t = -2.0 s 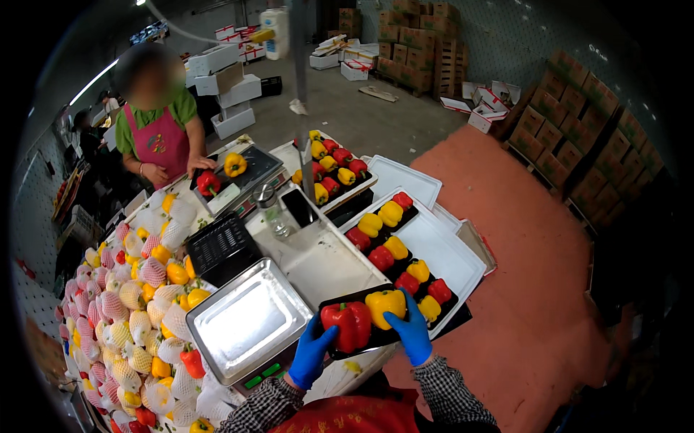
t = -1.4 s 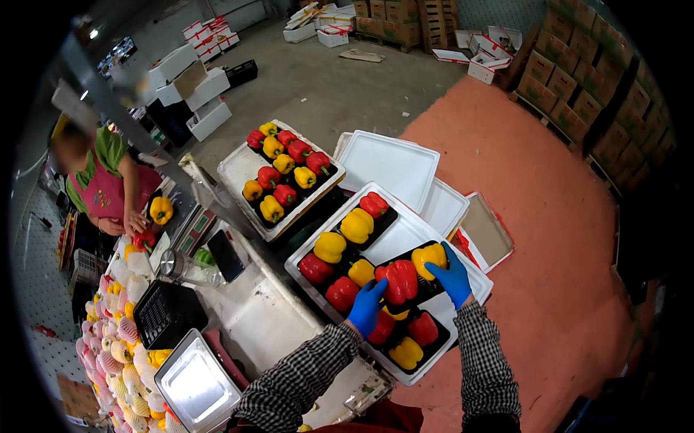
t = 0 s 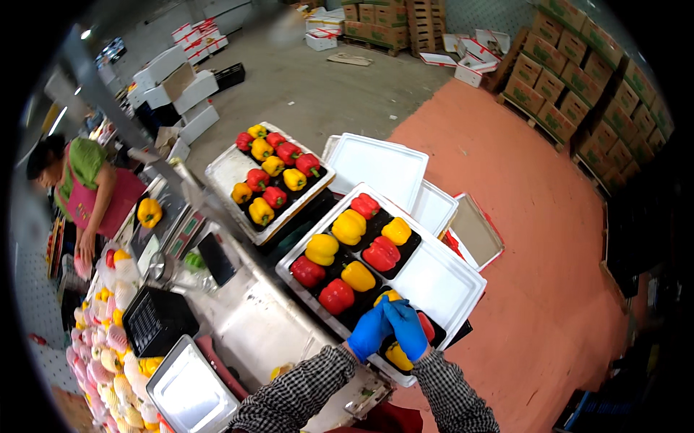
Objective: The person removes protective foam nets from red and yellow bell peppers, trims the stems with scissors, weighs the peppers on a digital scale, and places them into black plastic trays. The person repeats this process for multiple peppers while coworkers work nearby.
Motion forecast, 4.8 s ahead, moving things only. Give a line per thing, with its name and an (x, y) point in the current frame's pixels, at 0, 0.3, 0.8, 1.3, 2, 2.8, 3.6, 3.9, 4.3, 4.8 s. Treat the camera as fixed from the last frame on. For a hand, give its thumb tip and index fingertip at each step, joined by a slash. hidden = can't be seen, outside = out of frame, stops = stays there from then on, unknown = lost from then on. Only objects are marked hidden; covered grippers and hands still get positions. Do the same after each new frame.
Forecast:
yellow bell pepper: hidden hidden (128, 429) (128, 429) (128, 429) (128, 429) (133, 420) (132, 421) (127, 426) outside
white foam net: hidden hidden (128, 429) (128, 429) (128, 429) (128, 429) (133, 420) (132, 421) (129, 427) outside
left hand: (385, 301)/(403, 300) (328, 379)/(355, 376) outside outside outside (135, 431)/(119, 430) (141, 424)/(122, 412) (142, 424)/(120, 411) (126, 424)/(115, 415) outside
right hand: (387, 307)/(380, 309) (334, 386)/(330, 387) outside outside outside outside outside outside outside outside

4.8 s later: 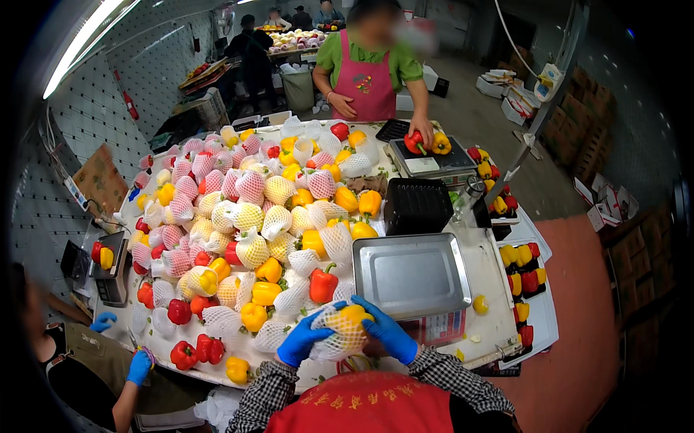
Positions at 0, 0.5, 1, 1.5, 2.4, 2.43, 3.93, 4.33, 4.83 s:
yellow bell pepper: (347, 328) (363, 336) (354, 330) (310, 347) (308, 360) (306, 361) (335, 340) (391, 291) (405, 282)
white foam net: (334, 333) (329, 345) (300, 334) hidden hidden hidden hidden hidden hidden
red and yellow handled scissors: (347, 359) (347, 359) (347, 359) (341, 356) (345, 353) (343, 354) (326, 361) stops
left hand: (331, 331)/(338, 304) (318, 331)/(328, 319) (313, 338)/(312, 314) (290, 348)/(306, 336) (283, 350)/(308, 341) (281, 348)/(305, 340) (309, 341)/(319, 329) (320, 330)/(326, 322) (331, 284)/(313, 271)
right hand: (363, 317)/(356, 298) (372, 327)/(361, 315) (374, 313)/(348, 322) (343, 356)/(344, 354) (348, 366)/(339, 347) (349, 369)/(338, 349) (338, 350)/(340, 314) (386, 297)/(399, 263) (418, 291)/(430, 263)

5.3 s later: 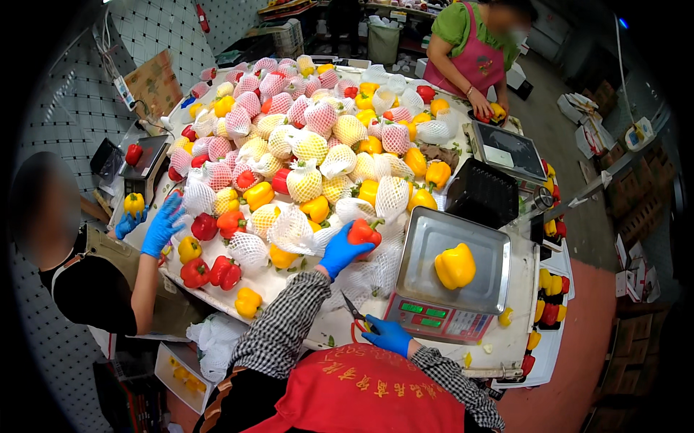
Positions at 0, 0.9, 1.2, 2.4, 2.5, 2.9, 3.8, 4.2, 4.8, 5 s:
orange-red bell pepper: (364, 236) (337, 312) (337, 312) (332, 303) (338, 304) (355, 315) (480, 284) (487, 285) stops
left hand: (371, 246)/(359, 223) (326, 309)/(346, 305) (324, 309)/(347, 304) (310, 288)/(336, 292) (316, 289)/(341, 292) (344, 291)/(359, 297) (361, 295)/(370, 302) (353, 305)/(358, 311) (366, 319)/(363, 304) (367, 320)/(359, 298)
right hand: (364, 334)/(367, 316) (360, 329)/(362, 312) (357, 329)/(356, 310) (360, 319)/(368, 292) (355, 314)/(370, 276) (367, 303)/(364, 288) (480, 275)/(495, 260) (513, 284)/(515, 272) (523, 278)/(520, 271) (525, 261)/(523, 254)

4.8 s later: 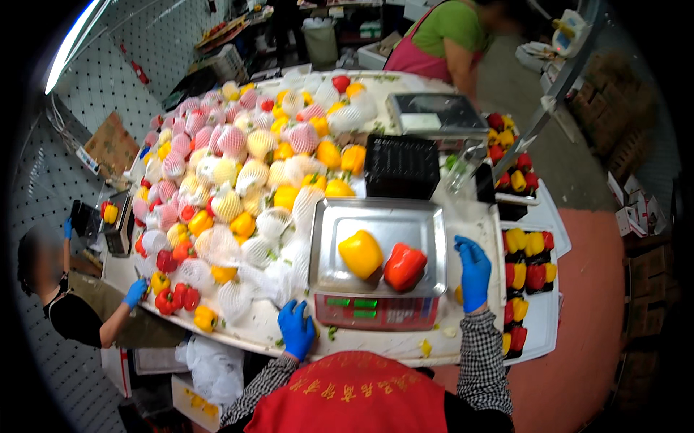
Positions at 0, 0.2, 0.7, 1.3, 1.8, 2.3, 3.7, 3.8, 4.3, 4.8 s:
yellow bell pepper: (361, 254) (361, 254) (361, 254) (361, 254) (361, 254) (361, 254) (356, 249) (354, 245) (286, 284) (297, 286)
black plastic tray: hidden hidden hidden hidden hidden hidden (274, 281) (274, 277) (298, 267) (315, 276)
left hand: (310, 318)/(303, 305) (313, 319)/(300, 299) (313, 317)/(301, 299) (314, 319)/(301, 300) (314, 319)/(301, 299) (315, 318)/(302, 298) (255, 301)/(259, 285) (256, 298)/(257, 282) (284, 294)/(285, 268) (279, 289)/(296, 273)
right hand: (463, 247)/(459, 239) (461, 227)/(458, 220) (435, 172)/(441, 170) (431, 166)/(439, 170) (432, 165)/(439, 164) (436, 160)/(440, 161) (354, 263)/(365, 217) (349, 258)/(364, 214) (290, 301)/(292, 252) (318, 297)/(324, 253)

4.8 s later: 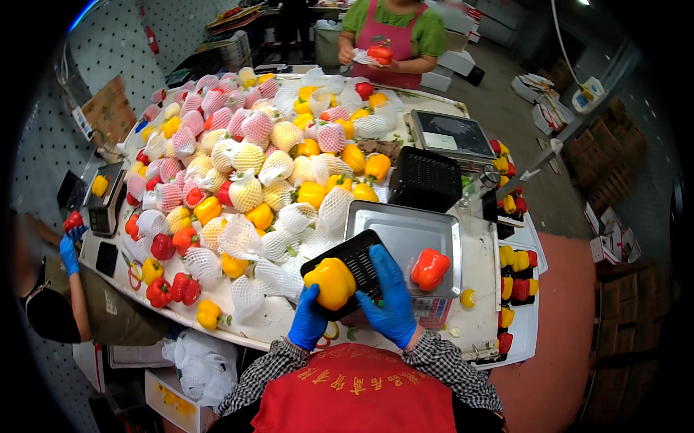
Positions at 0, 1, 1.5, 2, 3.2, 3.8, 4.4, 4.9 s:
yellow bell pepper: (330, 284) (339, 285) (339, 291) (360, 295) (528, 324) (514, 317) (521, 317) (521, 317)
orange-red bell pepper: (429, 270) (382, 279) (382, 296) (402, 307) (540, 331) (526, 319) (532, 317) (532, 317)
black plastic tray: (349, 274) (368, 278) (371, 291) (393, 301) (537, 326) (521, 318) stops
left hand: (315, 286)/(325, 271) (320, 283)/(336, 266) (317, 284)/(341, 275) (340, 284)/(361, 280) (522, 318)/(519, 322) (506, 318)/(504, 318) (514, 318)/(511, 317) (497, 333)/(498, 336)
right hand: (362, 294)/(380, 251) (376, 291)/(395, 247) (393, 306)/(410, 275) (410, 319)/(432, 293) (544, 336)/(543, 330) (527, 320)/(527, 316) (518, 335)/(517, 334) (519, 332)/(516, 325)

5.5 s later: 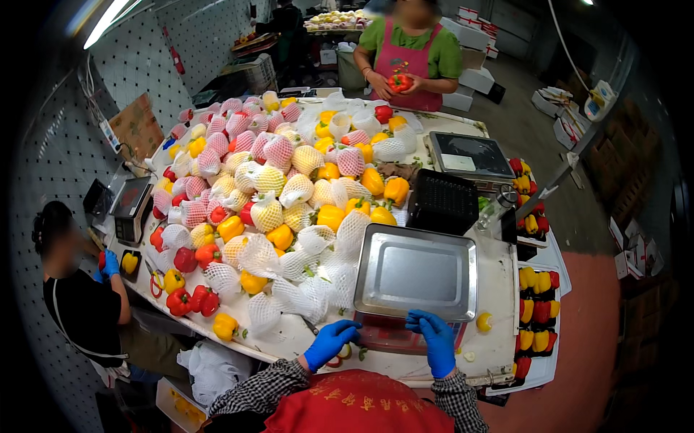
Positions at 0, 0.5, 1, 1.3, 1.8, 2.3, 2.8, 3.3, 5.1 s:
red and yellow handled scissors: (338, 353) (338, 353) (327, 340) (330, 342) (335, 325) (332, 319) (336, 321) (343, 320) (323, 327)
dark red bell pepper: (247, 213) (247, 213) (247, 213) (247, 213) (247, 213) (247, 213) (242, 215) (237, 217) (274, 290)
left hand: (353, 331)/(359, 325) (329, 326)/(321, 306) (271, 297)/(265, 287) (263, 286)/(254, 273) (242, 267)/(239, 265) (259, 223)/(254, 204) (267, 221)/(262, 209) (247, 220)/(233, 215) (265, 296)/(273, 268)
right hand: (422, 320)/(413, 313) (362, 342)/(355, 336) (336, 355)/(336, 330) (337, 355)/(326, 323) (329, 336)/(324, 321) (323, 328)/(320, 318) (328, 326)/(326, 320) (332, 327)/(331, 313) (313, 335)/(326, 325)

